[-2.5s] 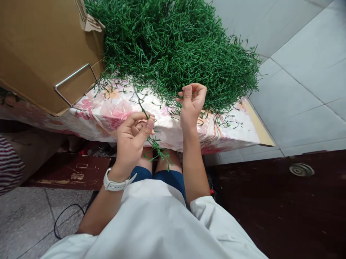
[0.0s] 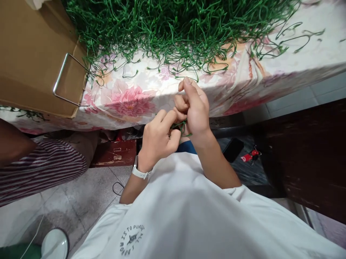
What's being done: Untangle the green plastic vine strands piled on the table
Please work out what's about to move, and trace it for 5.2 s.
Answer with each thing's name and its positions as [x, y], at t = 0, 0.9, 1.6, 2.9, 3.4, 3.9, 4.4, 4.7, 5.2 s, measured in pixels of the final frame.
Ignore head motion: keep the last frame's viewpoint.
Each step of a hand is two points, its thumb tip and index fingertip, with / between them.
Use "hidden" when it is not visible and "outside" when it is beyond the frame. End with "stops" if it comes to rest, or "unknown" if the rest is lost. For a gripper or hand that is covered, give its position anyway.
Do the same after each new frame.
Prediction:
green plastic vine sprig: [180, 127] [152, 131] [168, 126] [144, 132] [153, 126] [125, 144] [128, 137] [148, 129] [137, 152]
left hand: [171, 131]/[173, 131] [155, 114]/[161, 112] [168, 127]/[172, 108] [148, 109]/[143, 111] [167, 117]/[158, 125] [123, 117]/[125, 133] [134, 111]/[136, 124] [152, 111]/[153, 123] [137, 130]/[143, 143]
right hand: [187, 69]/[185, 92] [180, 4]/[173, 28] [183, 87]/[181, 99] outside/[170, 16] [156, 83]/[173, 91] [218, 64]/[209, 93] [173, 35]/[180, 33] [152, 95]/[154, 100] [196, 82]/[190, 98]

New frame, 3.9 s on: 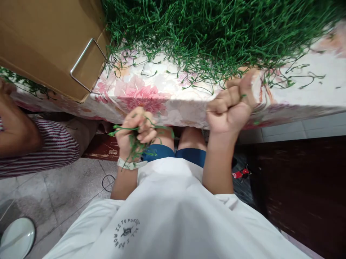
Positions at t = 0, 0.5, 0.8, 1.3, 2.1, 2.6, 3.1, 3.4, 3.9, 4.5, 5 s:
green plastic vine sprig: [138, 138] [142, 132] [162, 128] [149, 148] [156, 129] [164, 132] [159, 147] [157, 150] [157, 139] [157, 129] [149, 137]
left hand: [145, 111]/[137, 127] [156, 108]/[151, 120] [171, 112]/[167, 123] [156, 127]/[154, 141] [155, 103]/[159, 106] [171, 111]/[167, 117] [169, 125]/[168, 132] [166, 134]/[162, 138] [163, 118]/[163, 124] [163, 108]/[162, 114] [147, 104]/[146, 118]
right hand: [244, 81]/[225, 105] [202, 46]/[207, 46] [175, 96]/[173, 101] [224, 93]/[210, 107] [183, 97]/[176, 95] [193, 94]/[185, 92] [194, 96]/[191, 104] [196, 100]/[197, 106] [275, 60]/[260, 75] [200, 81]/[186, 85] [219, 83]/[210, 95]

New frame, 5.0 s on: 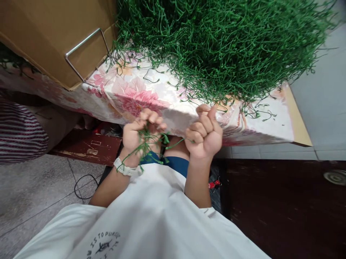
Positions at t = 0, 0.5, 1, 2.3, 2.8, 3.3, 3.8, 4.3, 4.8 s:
green plastic vine sprig: [147, 140] [146, 130] [146, 134] [135, 126] [143, 131] [123, 123] [151, 128] [149, 139] [140, 127]
left hand: [151, 108]/[148, 122] [145, 101]/[147, 104] [140, 104]/[146, 105] [125, 89]/[133, 94] [142, 97]/[147, 104] [109, 85]/[115, 94] [147, 93]/[149, 100] [155, 104]/[157, 111] [130, 91]/[135, 98]

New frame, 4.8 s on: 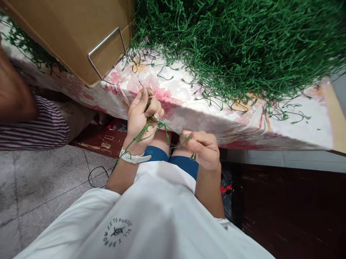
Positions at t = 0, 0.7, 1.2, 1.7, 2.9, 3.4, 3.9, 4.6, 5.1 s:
green plastic vine sprig: [154, 123] [135, 115] [167, 116] [129, 115] [84, 117] [162, 123] [167, 135] [176, 138] [195, 133]
left hand: [146, 87]/[151, 94] [127, 83]/[131, 85] [151, 91]/[155, 88] [122, 88]/[119, 91] [72, 77]/[69, 92] [152, 87]/[146, 97] [168, 109]/[156, 118] [181, 110]/[174, 121] [205, 138]/[200, 124]
right hand: [188, 143]/[195, 155] [229, 80]/[235, 66] [170, 122]/[173, 131] [251, 152]/[234, 161] [237, 146]/[224, 150] [202, 121]/[204, 116] [171, 144]/[171, 144] [262, 50]/outside [189, 143]/[188, 128]

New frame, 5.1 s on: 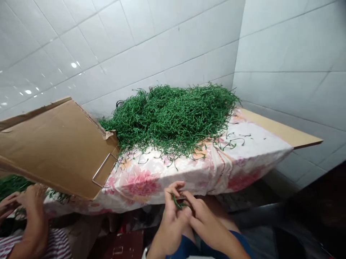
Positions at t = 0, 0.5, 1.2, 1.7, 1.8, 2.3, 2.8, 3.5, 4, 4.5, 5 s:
green plastic vine sprig: [177, 202] outside hidden hidden hidden hidden hidden hidden hidden hidden hidden
green plastic vine sprig: hidden hidden hidden hidden hidden [113, 96] [118, 76] [149, 188] [156, 186] [169, 196] [186, 200]
left hand: [182, 205]/[177, 191] [178, 204]/[178, 190] [139, 161]/[138, 158] [136, 133]/[138, 133] [136, 128]/[135, 129] [112, 93]/[110, 98] [99, 58]/[103, 74] [125, 170]/[131, 170] [129, 181]/[122, 179] [167, 201]/[171, 193] [179, 211]/[181, 206]
right hand: [180, 215]/[172, 199] [203, 69]/[203, 72] [176, 235]/[176, 234] [184, 204]/[177, 208] [184, 204]/[178, 208] [183, 204]/[179, 207] [183, 206]/[180, 208] [179, 199]/[162, 191] [174, 200]/[171, 189] [179, 192]/[175, 186] [193, 209]/[197, 197]

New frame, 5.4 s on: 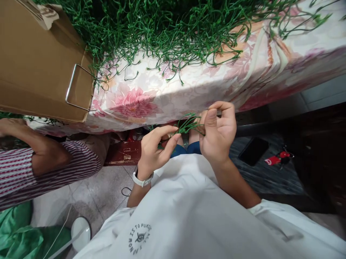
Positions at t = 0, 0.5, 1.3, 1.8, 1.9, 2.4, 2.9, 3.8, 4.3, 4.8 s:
green plastic vine sprig: [187, 126] [171, 116] [138, 106] [143, 105] [143, 106] [140, 109] [143, 108] [141, 110] stops
left hand: [179, 137]/[179, 131] [167, 114]/[167, 113] [126, 70]/[123, 77] [135, 71]/[133, 78] [135, 70]/[133, 78] [135, 70]/[131, 78] [133, 73]/[131, 79] [148, 77]/[137, 81] [129, 71]/[128, 80] [132, 73]/[130, 80]
right hand: [209, 110]/[212, 111] [185, 91]/[197, 76] unknown

